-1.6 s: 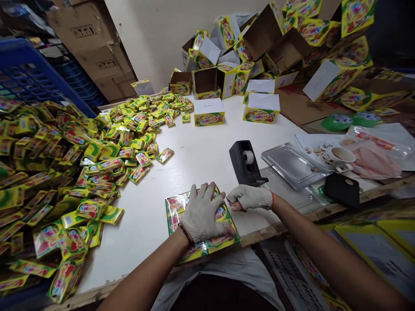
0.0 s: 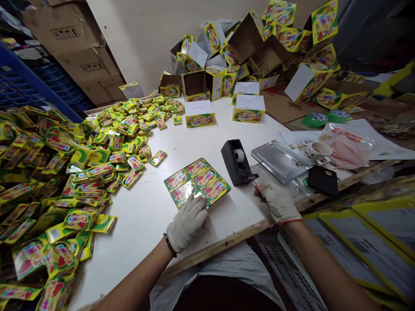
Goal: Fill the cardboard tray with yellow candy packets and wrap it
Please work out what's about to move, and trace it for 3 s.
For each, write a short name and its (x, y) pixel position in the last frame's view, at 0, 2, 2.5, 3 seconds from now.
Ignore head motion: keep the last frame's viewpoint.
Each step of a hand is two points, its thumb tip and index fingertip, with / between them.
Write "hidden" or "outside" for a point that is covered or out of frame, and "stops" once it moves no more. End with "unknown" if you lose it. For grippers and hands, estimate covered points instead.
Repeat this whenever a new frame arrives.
left hand: (203, 213)/(205, 216) (211, 205)/(213, 204) (211, 205)/(213, 204) (173, 177)/(177, 175)
right hand: (255, 182)/(257, 192) (206, 168)/(209, 152) (191, 161)/(193, 147) (192, 204)/(192, 188)

